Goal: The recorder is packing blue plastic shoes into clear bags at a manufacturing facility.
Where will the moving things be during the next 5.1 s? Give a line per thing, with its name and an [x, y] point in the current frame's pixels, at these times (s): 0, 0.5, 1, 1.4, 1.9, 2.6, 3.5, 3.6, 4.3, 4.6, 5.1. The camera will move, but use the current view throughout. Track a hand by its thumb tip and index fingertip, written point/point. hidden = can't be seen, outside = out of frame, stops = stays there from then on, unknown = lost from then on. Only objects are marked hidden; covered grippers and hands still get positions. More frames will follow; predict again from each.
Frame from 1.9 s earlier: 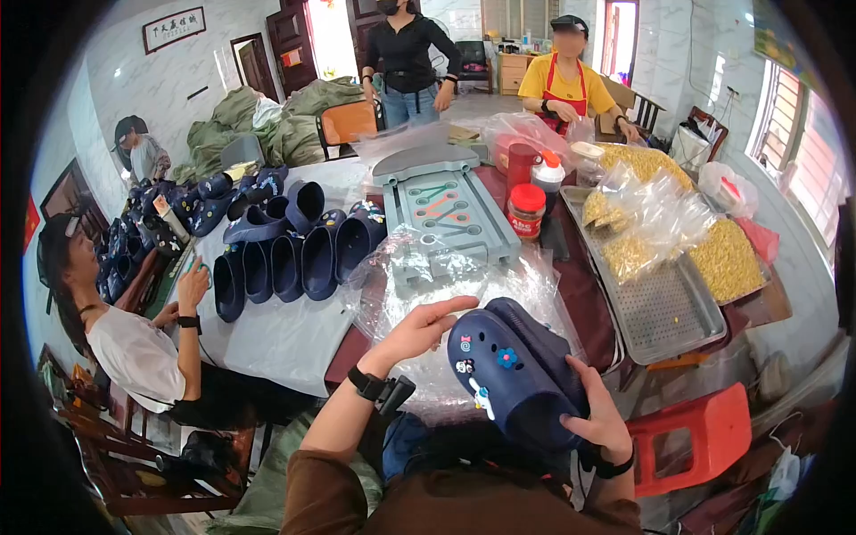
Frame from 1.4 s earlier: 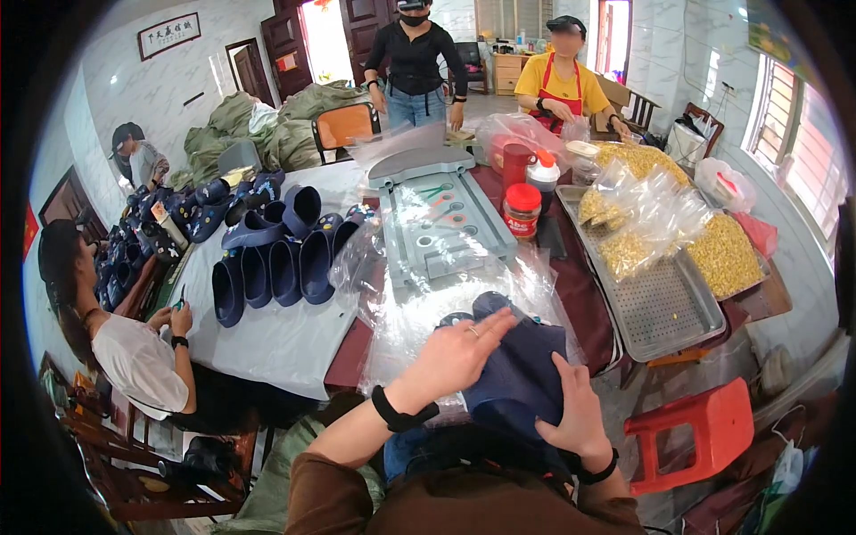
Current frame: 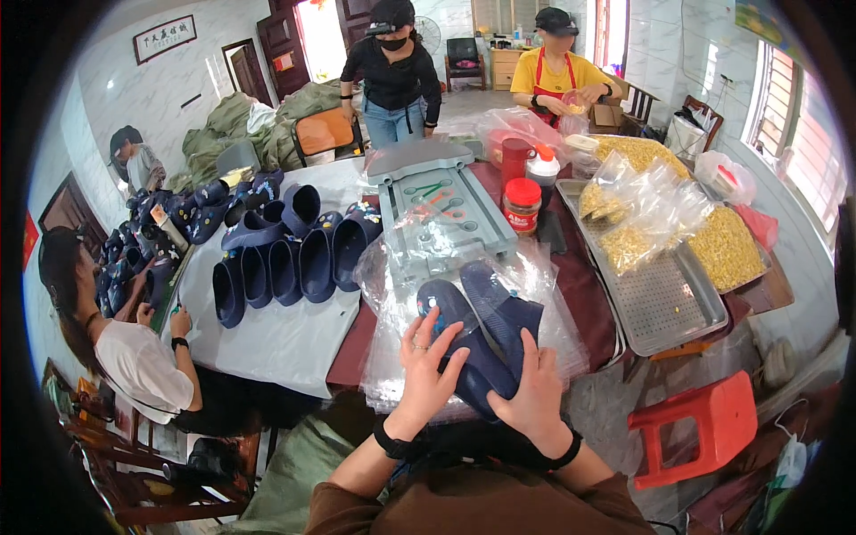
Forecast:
pair of navy clogs with charms: [481, 334] [456, 333] [462, 332] [460, 342] [466, 345] [470, 337] [477, 319] [477, 319] [475, 322] [470, 318] [472, 314]
clear plastic bag: [448, 294] [438, 295] [447, 296] [457, 306] [463, 311] [469, 321] [475, 330] stops
left hand: [464, 353]/[457, 328] [428, 367]/[382, 331] [425, 365]/[401, 335] [405, 350]/[402, 325] [418, 347]/[405, 333] [417, 352]/[408, 360] [419, 387]/[411, 363] [424, 389]/[412, 358] [463, 396]/[444, 368] [465, 386]/[435, 368] [408, 381]/[402, 366]
right hand: [496, 391]/[530, 331] [470, 373]/[496, 322] [516, 313]/[511, 291] [506, 338]/[517, 338] [488, 424]/[518, 346] [467, 429]/[497, 354] [479, 398]/[513, 373] [480, 403]/[511, 377] [485, 394]/[515, 383] [492, 389]/[515, 384] [526, 380]/[543, 368]

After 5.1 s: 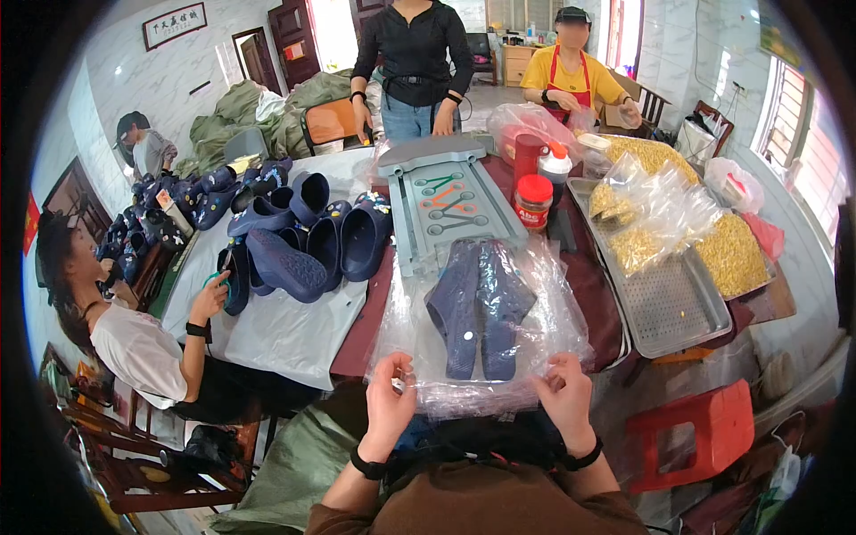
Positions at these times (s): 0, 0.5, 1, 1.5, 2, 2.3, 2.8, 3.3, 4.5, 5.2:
left hand: [413, 375]/[407, 359] [420, 392]/[407, 365] [412, 380]/[408, 366] [410, 407]/[409, 364] [411, 398]/[404, 371] [395, 412]/[406, 372] [397, 412]/[392, 367] [429, 409]/[428, 364] [469, 386]/[452, 352] [453, 345]/[444, 323]
right hand: [531, 378]/[549, 366] [552, 371]/[569, 357] [519, 389]/[543, 366] [523, 385]/[545, 364] [535, 377]/[547, 375] [547, 374]/[558, 364] [558, 381]/[563, 360] [547, 381]/[541, 370] [508, 390]/[521, 378] [550, 354]/[561, 324]

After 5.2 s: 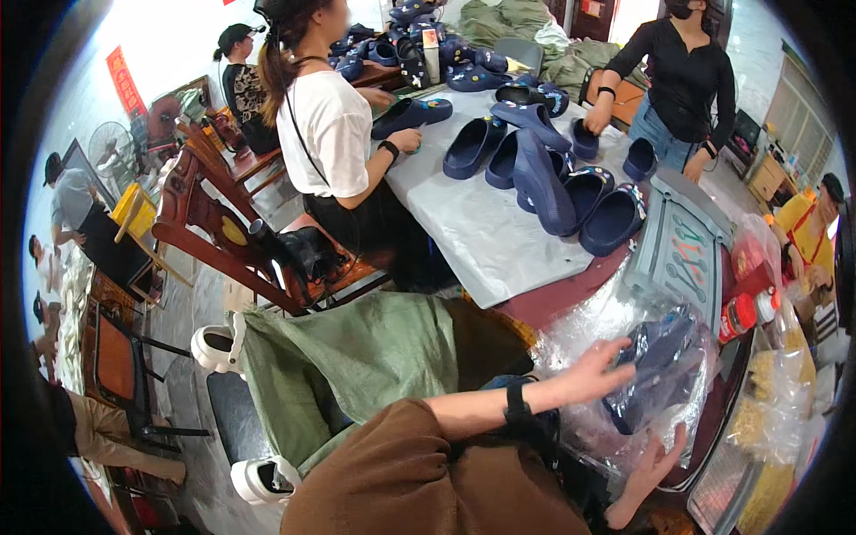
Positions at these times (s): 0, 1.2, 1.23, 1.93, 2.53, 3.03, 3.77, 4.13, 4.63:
pair of navy clogs with charms: [655, 368] [661, 355] [661, 356] [344, 282] [319, 369] [318, 333] hidden hidden hidden
clear plastic bag: [649, 381] [662, 356] [662, 356] [345, 278] [317, 366] [318, 333] hidden hidden hidden
left hand: [624, 370]/[627, 346] [615, 396]/[639, 341] [617, 390]/[639, 336] [294, 301]/[316, 235] [298, 343]/[296, 314] [322, 363]/[301, 337] [385, 330]/[381, 316] [409, 313]/[412, 299] [365, 312]/[357, 305]
right hand: [659, 439]/[682, 425] [610, 438]/[640, 404] [613, 438]/[642, 405] [616, 428]/[633, 412] [616, 431]/[630, 416] [614, 433]/[628, 421] [613, 434]/[626, 422] [608, 431]/[623, 419] [607, 437]/[623, 425]

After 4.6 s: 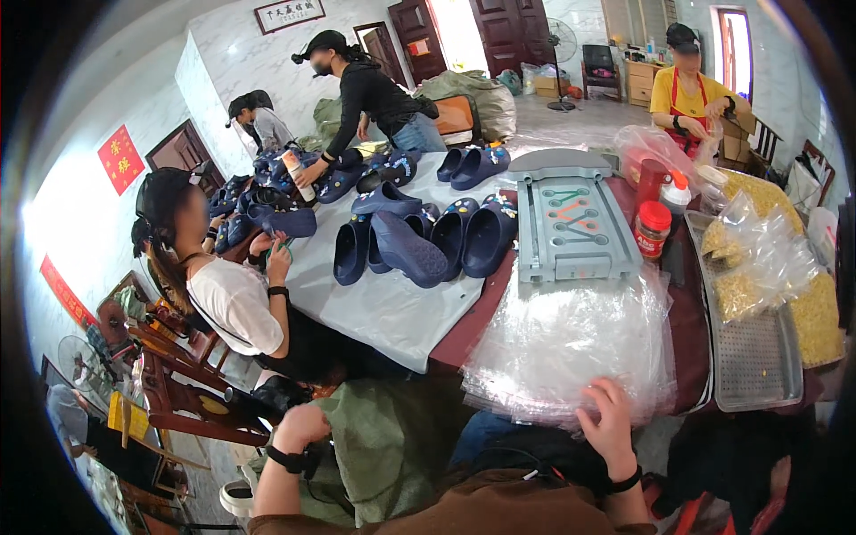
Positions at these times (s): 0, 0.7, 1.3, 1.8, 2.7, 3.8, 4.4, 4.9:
navy clog with heart charm: [408, 249] [408, 249] [442, 257] [538, 350] [567, 353] [605, 350] [610, 346] [598, 330]
navy clog with colorful flower charms: [289, 223] [289, 223] [289, 223] [289, 223] [411, 257] [554, 327] [547, 327] [560, 315]
left hand: [330, 429]/[322, 427] [409, 285]/[424, 253] [433, 258]/[397, 226] [497, 289]/[507, 285] [391, 283]/[385, 274] [551, 442]/[550, 371] [540, 422]/[541, 375] [560, 404]/[563, 365]
right hand: [582, 413]/[589, 394] [573, 415]/[580, 395] [574, 414]/[582, 392] [561, 405]/[574, 371] [585, 390]/[587, 376] [596, 396]/[627, 365] [575, 411]/[587, 387] [583, 399]/[596, 371]

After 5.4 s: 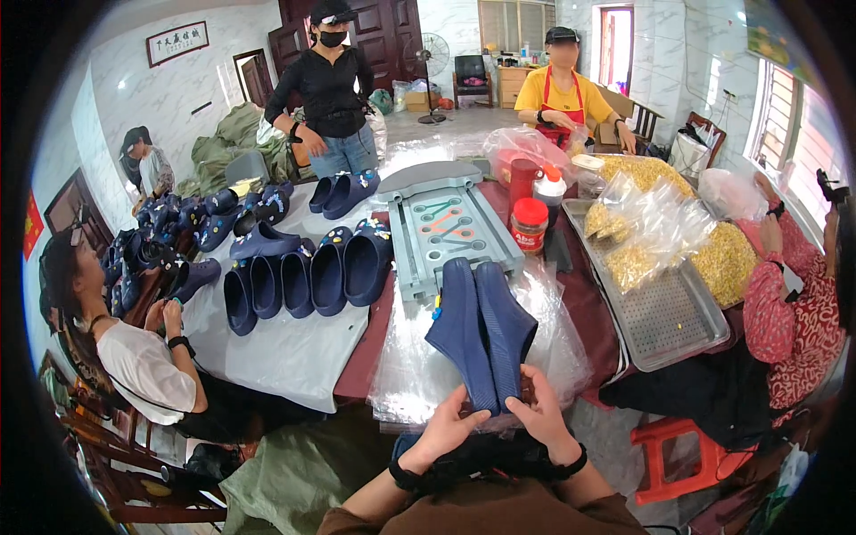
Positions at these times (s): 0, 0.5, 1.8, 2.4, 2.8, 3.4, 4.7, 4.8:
navy clog with heart charm: [506, 332] [507, 331] [512, 325] [514, 319] [513, 309] hidden hidden hidden
navy clog with colorful flower charms: [461, 333] [461, 334] [458, 332] [463, 330] [473, 325] [580, 327] stops
clear plastic bag: hidden hidden hidden hidden [452, 359] [464, 353] [459, 328] [458, 328]
left hand: [488, 413]/[483, 384] [489, 414]/[484, 387] [503, 411]/[491, 394] [499, 423]/[496, 400] [464, 405]/[461, 377] [489, 397]/[502, 361] [449, 331]/[455, 309] [459, 330]/[463, 311]
right hand: [507, 400]/[514, 368] [507, 396]/[514, 362] [487, 399]/[520, 349] [491, 389]/[544, 330] [501, 388]/[536, 327] [611, 385]/[619, 343] [612, 396]/[623, 344] [614, 398]/[626, 343]

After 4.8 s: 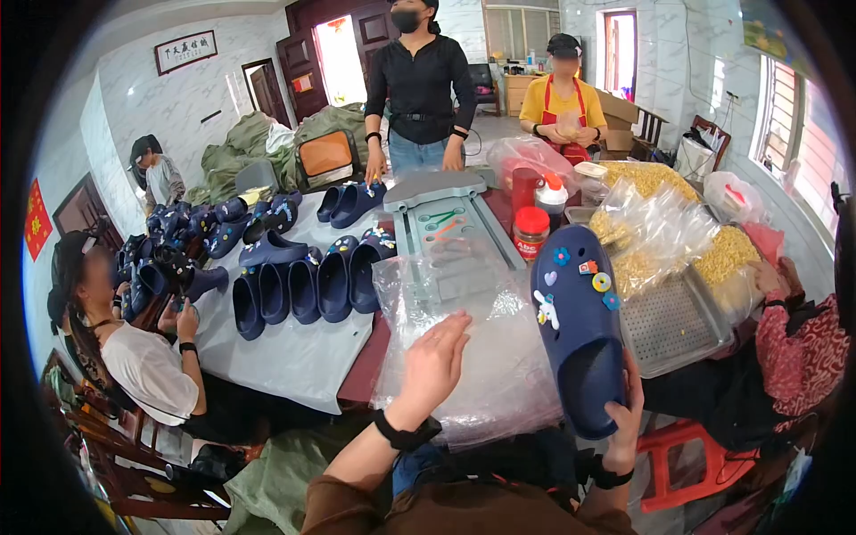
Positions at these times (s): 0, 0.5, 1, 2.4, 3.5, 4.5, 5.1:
navy clog with heart charm: hidden [539, 350] [559, 362] [533, 336] [520, 331] [526, 346] [515, 344]
navy clog with colorful flower charms: [579, 329] [519, 405] [532, 388] [498, 362] [477, 345] [487, 353] [472, 351]
clear plastic bag: [457, 334] [466, 311] [453, 313] [457, 299] [478, 329] [500, 349] [490, 351]
left hand: [458, 336]/[462, 318] [465, 316]/[470, 306] [471, 332]/[475, 306] [508, 367]/[519, 329] [533, 426]/[551, 383] [486, 412]/[497, 407] [466, 417]/[448, 372]
right hand: [610, 403]/[624, 350] [608, 451]/[596, 382] [590, 438]/[593, 379] [536, 428]/[558, 374] [513, 424]/[548, 370] [511, 407]/[549, 360] [493, 408]/[532, 357]

